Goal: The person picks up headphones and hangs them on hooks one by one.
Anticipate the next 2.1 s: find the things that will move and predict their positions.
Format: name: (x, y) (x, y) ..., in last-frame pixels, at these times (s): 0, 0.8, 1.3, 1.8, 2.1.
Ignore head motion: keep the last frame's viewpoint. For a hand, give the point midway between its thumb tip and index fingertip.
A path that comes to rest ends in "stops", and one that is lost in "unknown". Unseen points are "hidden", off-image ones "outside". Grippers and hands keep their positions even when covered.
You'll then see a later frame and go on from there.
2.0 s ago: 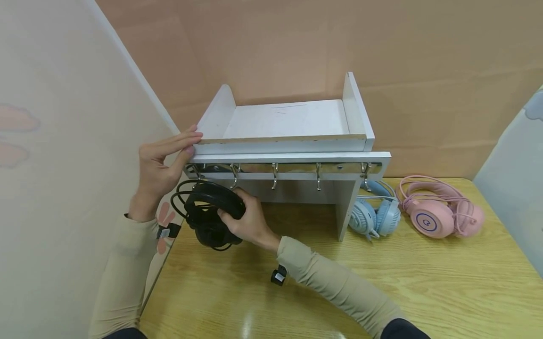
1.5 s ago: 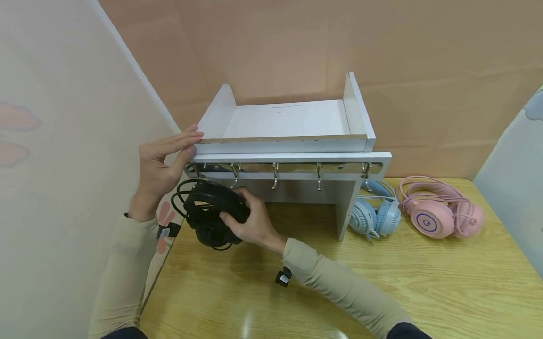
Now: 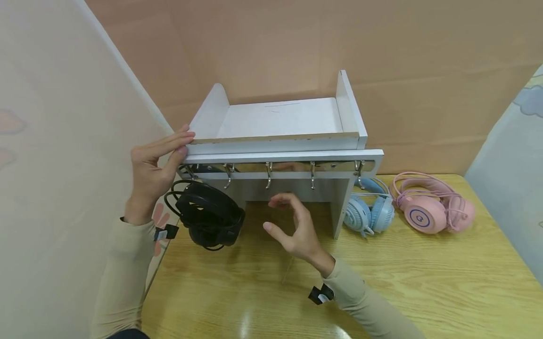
right hand: (272, 214) (318, 217) (346, 212) (366, 199) unknown

